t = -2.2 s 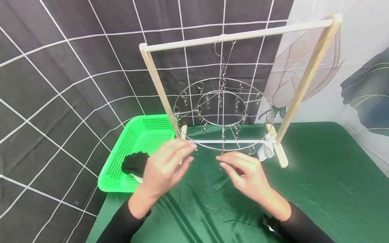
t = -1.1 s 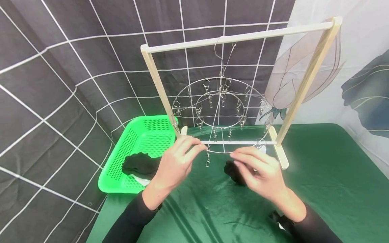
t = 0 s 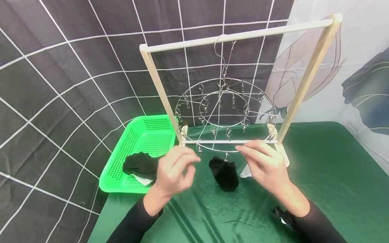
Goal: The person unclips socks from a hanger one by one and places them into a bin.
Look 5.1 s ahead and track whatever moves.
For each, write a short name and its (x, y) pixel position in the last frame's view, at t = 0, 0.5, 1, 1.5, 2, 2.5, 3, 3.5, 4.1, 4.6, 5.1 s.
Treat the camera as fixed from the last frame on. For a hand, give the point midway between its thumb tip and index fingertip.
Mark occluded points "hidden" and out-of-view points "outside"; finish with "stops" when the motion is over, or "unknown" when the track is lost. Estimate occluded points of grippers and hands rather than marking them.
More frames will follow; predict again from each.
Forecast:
black sock: (225, 173) (225, 173) (220, 172) (219, 179) (221, 182) (223, 184) (213, 188) (165, 159) (145, 162) (143, 164) (143, 164)
left hand: (196, 160) (215, 171) (223, 167) (221, 170) (223, 171) (225, 172) (217, 177) (160, 151) (134, 154) (128, 148) (183, 149)
right hand: (243, 150) (241, 150) (239, 151) (239, 156) (222, 163) (223, 163) (224, 162) (225, 163) (224, 163) (223, 163) (220, 164)

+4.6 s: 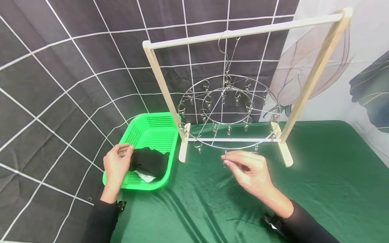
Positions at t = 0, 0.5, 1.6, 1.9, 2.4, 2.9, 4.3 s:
white sock: (259, 156) (259, 156) (259, 156) (259, 156) (259, 156) (259, 156) (228, 180)
left hand: (131, 145) (186, 147) (218, 150) (211, 148) (204, 145) (210, 155) (225, 171)
right hand: (226, 161) (224, 162) (230, 165) (251, 151) (254, 147) (250, 147) (247, 149)

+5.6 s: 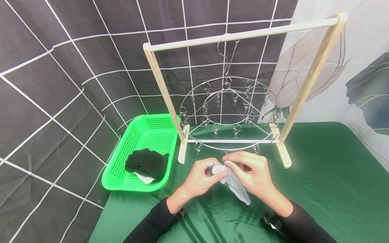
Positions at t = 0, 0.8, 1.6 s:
white sock: (234, 183) (210, 177) (150, 150)
left hand: (227, 174) (205, 171) (138, 150)

